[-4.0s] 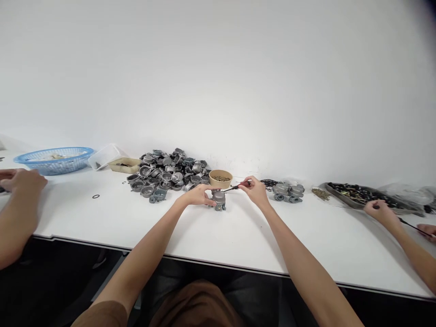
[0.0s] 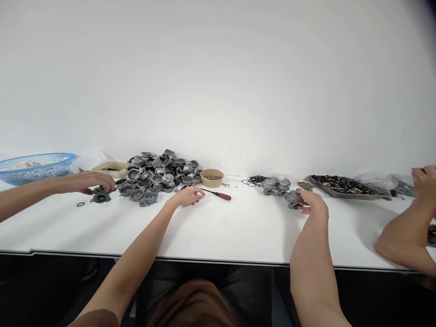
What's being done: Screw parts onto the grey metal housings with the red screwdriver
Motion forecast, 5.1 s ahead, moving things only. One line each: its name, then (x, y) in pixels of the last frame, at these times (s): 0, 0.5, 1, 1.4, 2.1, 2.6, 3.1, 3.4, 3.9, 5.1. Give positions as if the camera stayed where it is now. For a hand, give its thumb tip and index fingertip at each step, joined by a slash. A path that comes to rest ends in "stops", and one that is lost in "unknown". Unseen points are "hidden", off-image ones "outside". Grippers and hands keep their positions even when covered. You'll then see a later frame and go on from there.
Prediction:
grey metal housing with white insert: (101, 194) (101, 194) (101, 194) (101, 194) (113, 197) (144, 182) (210, 193) (209, 193) (208, 197) (208, 197)
left hand: (204, 196)/(204, 197) (204, 197)/(204, 198) (204, 197)/(204, 197) (204, 194)/(204, 195) (124, 194)/(115, 192) (157, 184)/(153, 178) (213, 199)/(216, 193) (211, 200)/(216, 190) (195, 182)/(198, 176) (200, 173)/(200, 168)

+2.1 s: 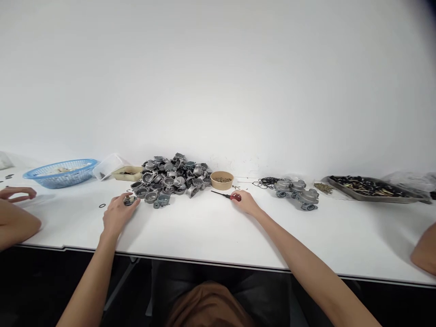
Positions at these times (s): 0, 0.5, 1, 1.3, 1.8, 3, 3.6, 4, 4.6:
grey metal housing with white insert: (129, 200) (156, 186) (219, 196) (218, 196) (217, 200) stops
grey metal bowl-shaped cover: hidden hidden hidden hidden (204, 180) (212, 178) (213, 184) (213, 185) (218, 190)
left hand: (138, 197)/(130, 195) (168, 187)/(164, 182) (222, 202)/(225, 196) (221, 203)/(225, 193) (204, 185)/(207, 178) (208, 177)/(209, 172) (211, 178)/(213, 176) (220, 192)/(214, 176) (222, 197)/(219, 182)
right hand: (234, 200)/(231, 198) (236, 201)/(231, 198) (236, 196)/(236, 194) (225, 177)/(222, 176) (224, 181)/(221, 181) (236, 179)/(237, 177) (225, 185)/(225, 183) (227, 184)/(227, 183) (228, 191)/(223, 191)

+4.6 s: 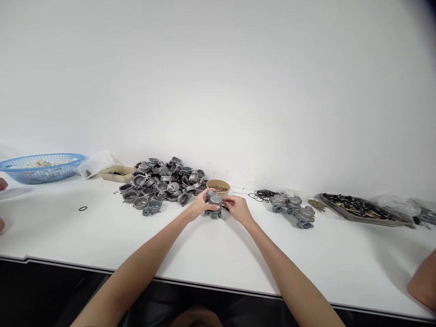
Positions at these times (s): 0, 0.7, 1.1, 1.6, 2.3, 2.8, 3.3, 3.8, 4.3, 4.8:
left hand: (219, 208)/(216, 191) (219, 212)/(217, 195) (217, 213)/(219, 194) (216, 212)/(217, 191) (216, 219)/(219, 196) (216, 218)/(219, 201) (226, 216)/(216, 198) (225, 215)/(216, 198) (225, 215)/(217, 198) (220, 219)/(219, 191)
right hand: (225, 202)/(220, 202) (225, 201)/(221, 201) (225, 202)/(220, 201) (225, 202)/(219, 202) (224, 204)/(219, 203) (225, 205)/(220, 205) (230, 195)/(229, 194) (222, 210)/(218, 212) (224, 204)/(214, 204) (227, 211)/(217, 199)

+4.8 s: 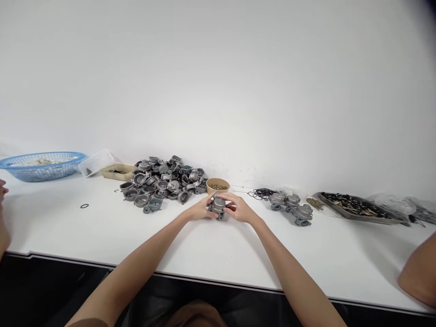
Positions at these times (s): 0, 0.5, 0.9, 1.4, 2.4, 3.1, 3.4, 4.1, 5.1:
left hand: (219, 216)/(219, 189) (219, 216)/(220, 192) (217, 215)/(221, 194) (214, 215)/(219, 190) (225, 214)/(224, 196) stops
right hand: (226, 209)/(216, 196) (219, 209)/(216, 198) (219, 208)/(217, 198) (227, 196)/(223, 196) (244, 186)/(246, 177) (249, 182)/(250, 172) (249, 182)/(250, 173) (246, 186)/(247, 172) (245, 184)/(250, 173)

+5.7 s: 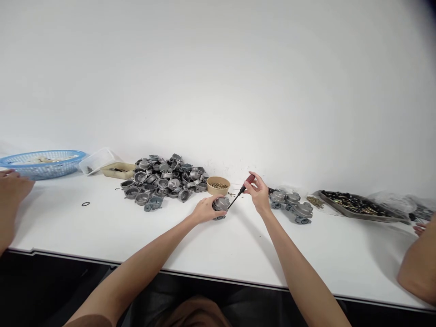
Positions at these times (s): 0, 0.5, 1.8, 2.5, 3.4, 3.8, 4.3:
right hand: (245, 182)/(249, 172) (245, 183)/(248, 171) (247, 184)/(247, 174) (245, 182)/(252, 179) (249, 185)/(251, 186) stops

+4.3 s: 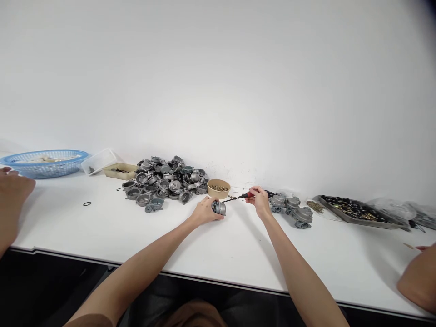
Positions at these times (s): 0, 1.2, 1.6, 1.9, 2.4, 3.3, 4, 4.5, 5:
right hand: (249, 189)/(251, 191) (248, 189)/(250, 191) (243, 194)/(247, 195) (242, 196)/(246, 195) (245, 195)/(248, 194) stops

